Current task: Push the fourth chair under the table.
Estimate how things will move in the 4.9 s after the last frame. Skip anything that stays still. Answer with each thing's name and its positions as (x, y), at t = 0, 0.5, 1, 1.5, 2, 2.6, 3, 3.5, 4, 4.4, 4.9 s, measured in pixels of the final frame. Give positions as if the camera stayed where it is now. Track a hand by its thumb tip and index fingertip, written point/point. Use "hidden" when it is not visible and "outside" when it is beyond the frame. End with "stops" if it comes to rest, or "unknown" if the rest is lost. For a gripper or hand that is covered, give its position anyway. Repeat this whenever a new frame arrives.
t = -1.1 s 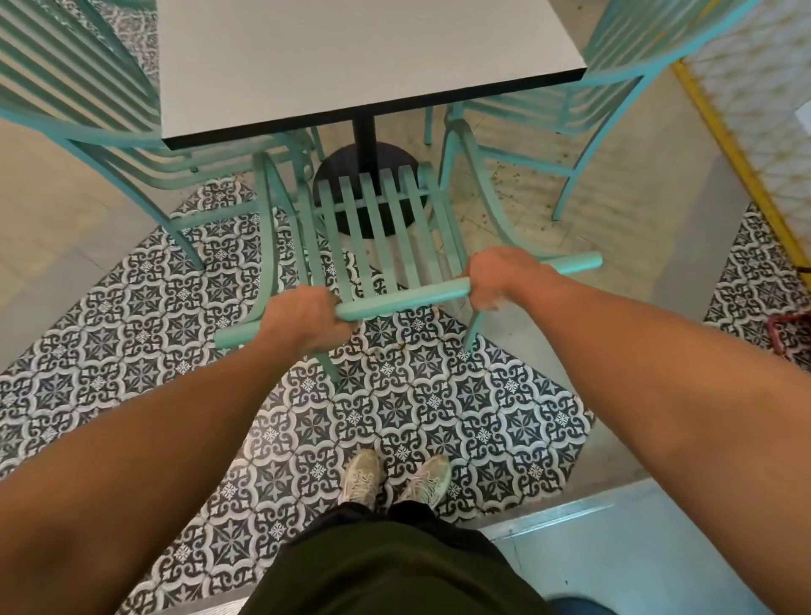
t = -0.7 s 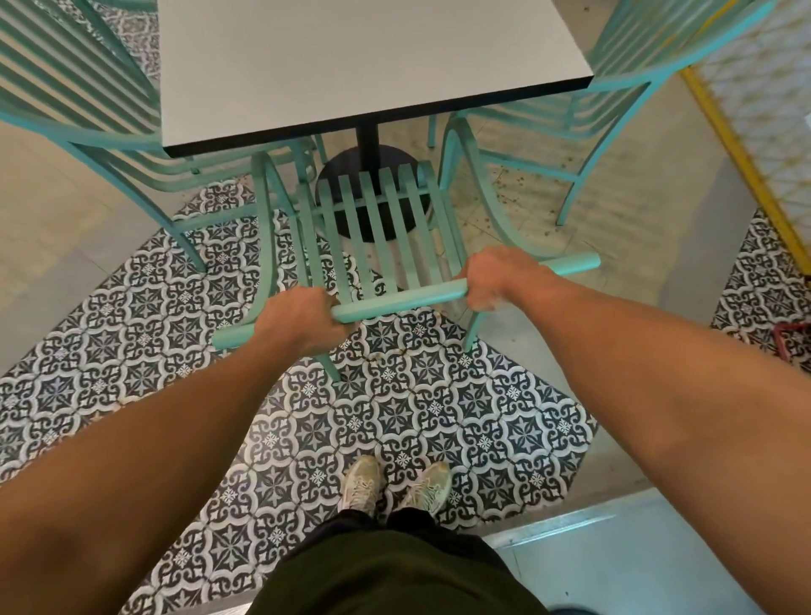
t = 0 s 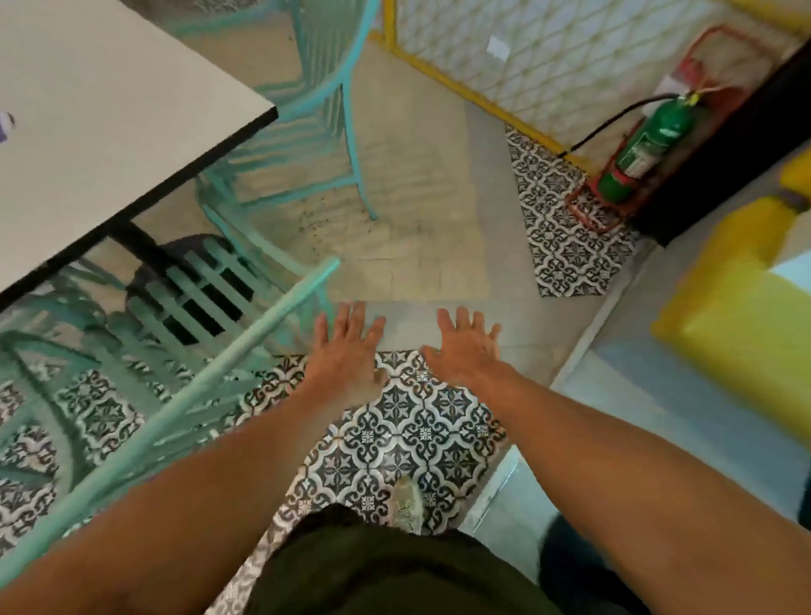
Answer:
mint green slatted armchair: (294, 120) (294, 120) (294, 120) (294, 120) (294, 120) (294, 120) (287, 92) (311, 70) (330, 51) (307, 40) (297, 20)
left hand: (389, 362)/(377, 305) (499, 249)/(485, 217) (514, 104)/(500, 85) (518, 14)/(494, 6) outside outside outside outside outside outside outside
right hand: (421, 346)/(442, 308) (528, 258)/(553, 241) (548, 109)/(568, 89) (542, 21)/(548, 2) outside outside outside outside outside outside outside

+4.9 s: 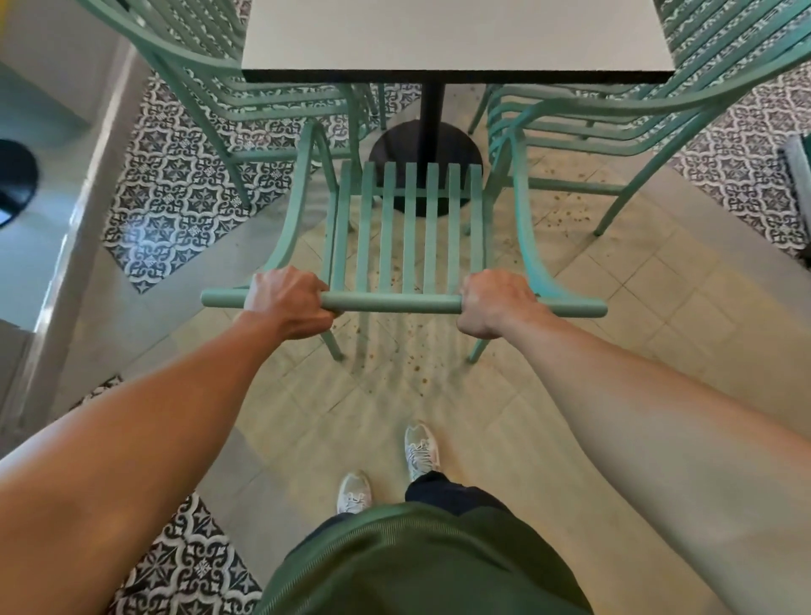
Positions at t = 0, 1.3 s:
mint green slatted armchair: (408, 247) (417, 210)
left hand: (340, 302)/(322, 306) (365, 283)/(334, 224)
right hand: (465, 312)/(465, 302) (478, 280)/(488, 224)

